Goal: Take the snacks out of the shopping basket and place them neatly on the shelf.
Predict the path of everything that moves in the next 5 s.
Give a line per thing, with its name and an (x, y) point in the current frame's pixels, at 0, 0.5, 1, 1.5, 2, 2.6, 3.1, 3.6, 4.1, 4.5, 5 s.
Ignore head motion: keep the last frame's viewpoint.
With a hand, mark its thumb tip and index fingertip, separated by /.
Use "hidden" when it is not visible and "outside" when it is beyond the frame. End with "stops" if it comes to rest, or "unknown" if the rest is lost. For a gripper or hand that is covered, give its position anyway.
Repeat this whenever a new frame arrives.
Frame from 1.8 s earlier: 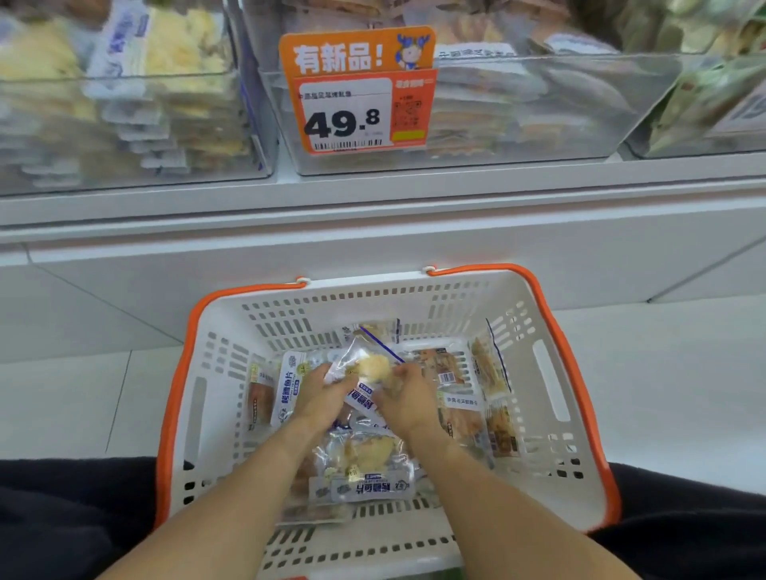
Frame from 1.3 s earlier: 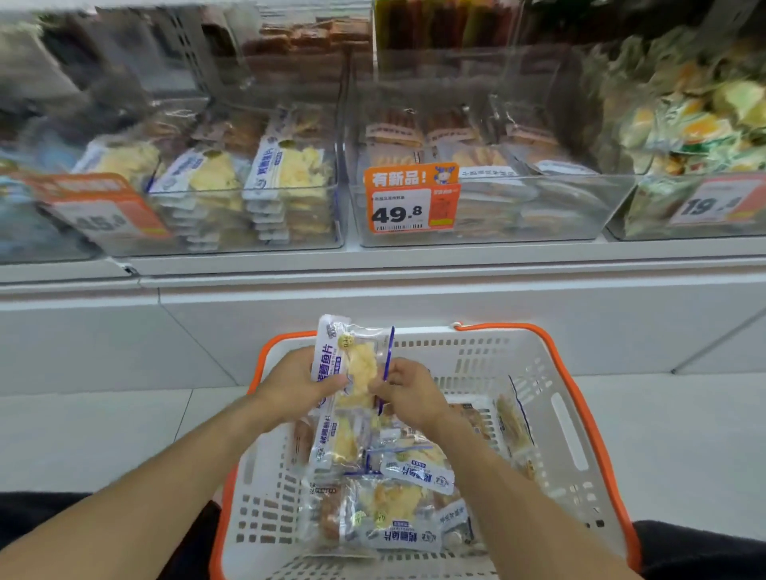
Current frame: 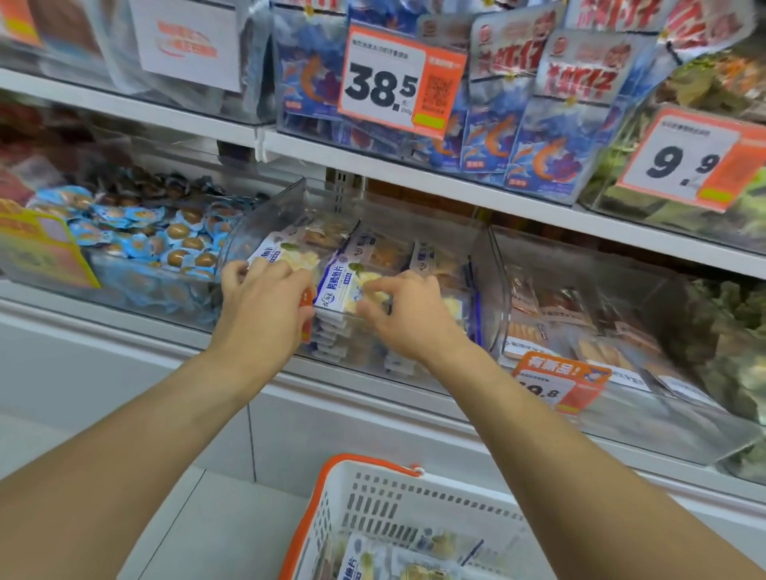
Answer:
white and blue packet of yellow fish slices: outside outside outside outside outside outside outside (467, 454) (439, 329) (384, 257) (372, 244)
left hand: (309, 309)/(307, 299) (384, 352)/(393, 347) outside outside outside outside (378, 575)/outside (456, 464)/(469, 452) (393, 305)/(403, 311) (319, 316)/(326, 300) (310, 305)/(324, 300)
right hand: (360, 296)/(363, 288) (439, 433)/(433, 427) outside outside outside outside outside (472, 487)/(473, 472) (445, 390)/(499, 331) (402, 267)/(414, 261) (378, 259)/(374, 251)

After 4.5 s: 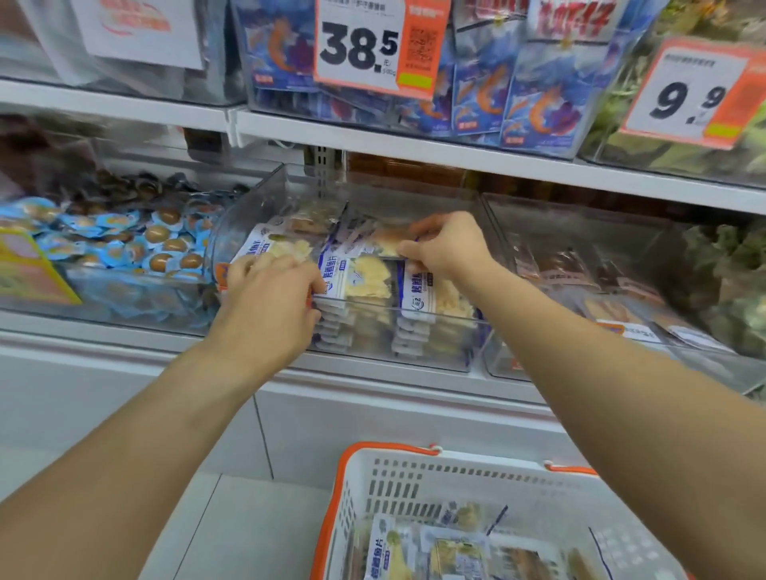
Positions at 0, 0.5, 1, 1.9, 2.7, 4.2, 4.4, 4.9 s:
white and blue packet of yellow fish slices: (377, 237) (361, 226) (373, 226) stops
clear packet of brown squid strips: hidden hidden hidden outside outside (643, 279) (592, 270) (571, 266)
left hand: (318, 305)/(324, 288) (307, 295)/(321, 288) (325, 287)/(323, 272) outside outside (549, 344)/(530, 281) (538, 348)/(528, 286) (532, 357)/(528, 300)
right hand: (398, 245)/(409, 237) (370, 240)/(365, 232) (421, 250)/(413, 236) outside outside (658, 300)/(655, 289) (606, 277)/(617, 287) (558, 284)/(559, 252)

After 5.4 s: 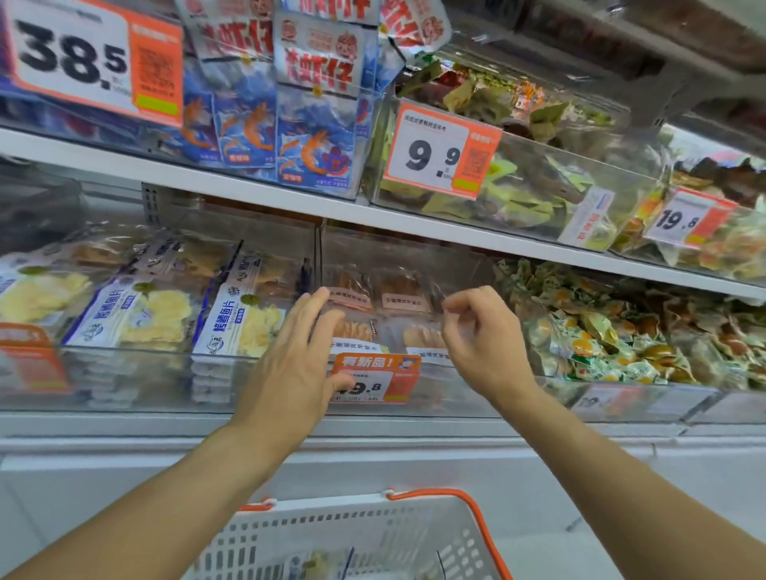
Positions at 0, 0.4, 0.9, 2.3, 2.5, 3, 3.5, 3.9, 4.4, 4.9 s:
white and blue packet of yellow fish slices: outside outside outside outside outside (214, 423) (168, 262) (123, 249) (96, 239) (96, 241)
left hand: (350, 384)/(338, 321) (317, 568)/(326, 541) outside outside/(258, 576) outside/(188, 564) (189, 445)/(198, 430) (11, 352)/outside outside outside (19, 335)/(13, 298)
right hand: (451, 317)/(448, 312) outside outside (313, 554)/(321, 534) (280, 543)/(289, 517) (243, 473)/(260, 447) (206, 295)/(218, 279) (153, 254)/(168, 267) (88, 254)/(131, 259) (135, 298)/(148, 286)

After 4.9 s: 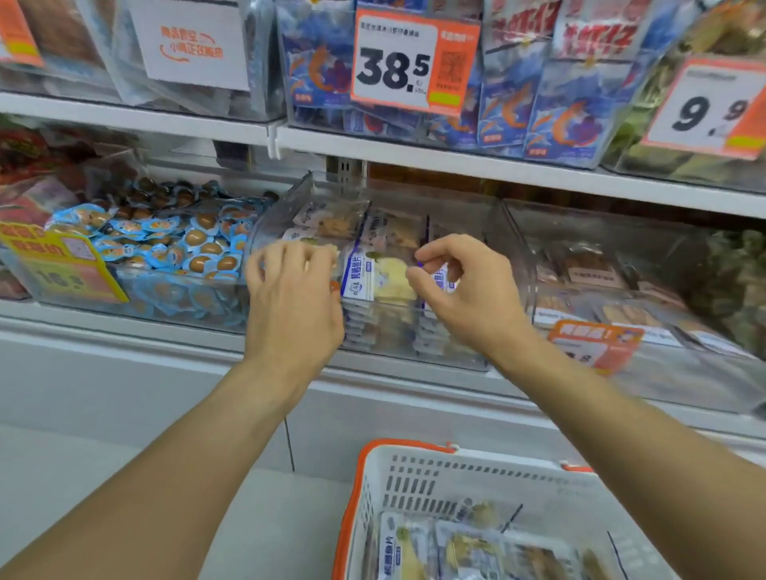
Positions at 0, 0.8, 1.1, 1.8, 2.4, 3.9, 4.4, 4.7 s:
white and blue packet of yellow fish slices: hidden outside outside (491, 499) (482, 354) (464, 247) stops
left hand: (333, 293)/(330, 266) outside outside (480, 509)/(476, 505) (448, 334)/(446, 353) (435, 324)/(425, 308) (457, 519)/(456, 534) outside
right hand: (411, 269)/(418, 259) outside outside (492, 510)/(487, 514) (510, 404)/(536, 340) (486, 281)/(481, 268) outside outside

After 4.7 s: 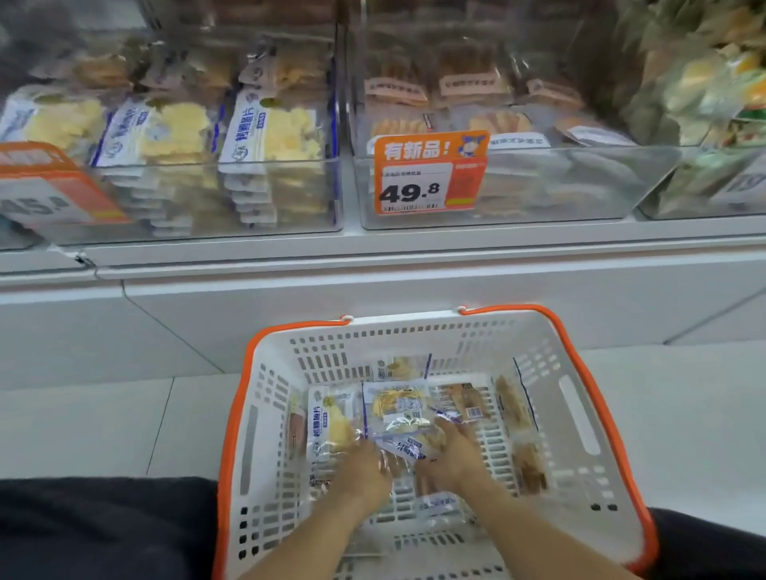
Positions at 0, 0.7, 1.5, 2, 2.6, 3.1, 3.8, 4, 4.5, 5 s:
clear packet of brown squid strips: (436, 493) (435, 489) (491, 393) (577, 178) (426, 75) (398, 73) (396, 63) stops
clear packet of brown squid strips: hidden hidden (483, 509) (483, 509) (483, 509) (483, 509) (483, 509) (483, 509) (471, 481) (463, 496)
left hand: (382, 476)/(382, 457) (418, 498)/(424, 493) (472, 415)/(467, 421) (542, 226)/(526, 209) (408, 167)/(355, 73) (399, 168)/(349, 89) (388, 219)/(391, 170) (411, 361)/(420, 352) (448, 508)/(459, 508) (466, 485)/(460, 496)
right hand: (413, 464)/(436, 419) (447, 493)/(458, 483) (526, 399)/(531, 395) (588, 251)/(584, 216) (444, 85)/(456, 94) (398, 100)/(420, 76) (489, 343)/(479, 335) (493, 442)/(492, 414) (485, 520)/(483, 469) (455, 528)/(457, 478)

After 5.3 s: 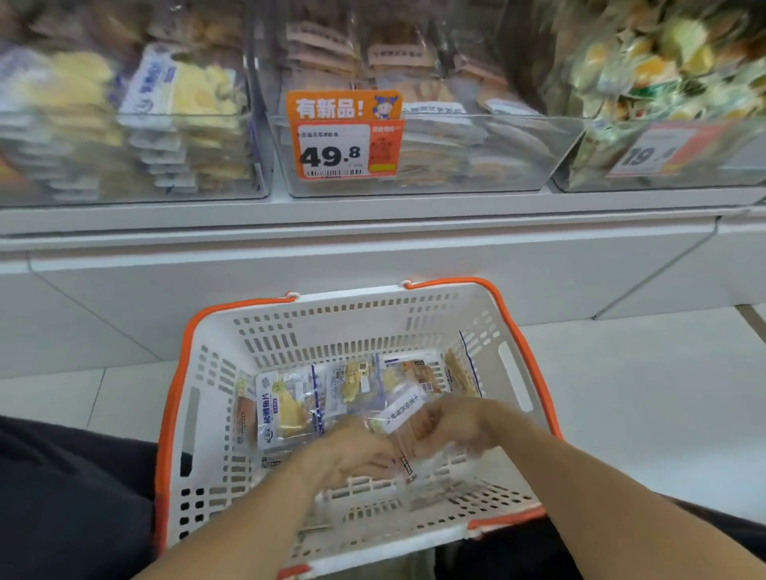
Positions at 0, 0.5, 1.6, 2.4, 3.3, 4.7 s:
clear packet of brown squid strips: (405, 425) (391, 232) (313, 58) (312, 48) stops
white and blue packet of yellow fish slices: hidden hidden hidden hidden (429, 503) (237, 165)
left hand: (403, 459)/(385, 414) (356, 241)/(354, 240) (312, 121)/outside (410, 344)/(412, 340) (421, 499)/(405, 487) (192, 125)/(206, 123)
right hand: (421, 457)/(422, 447) (420, 244)/(424, 235) (369, 68)/(378, 50) (435, 340)/(435, 338) (448, 484)/(458, 489) (308, 185)/(345, 180)

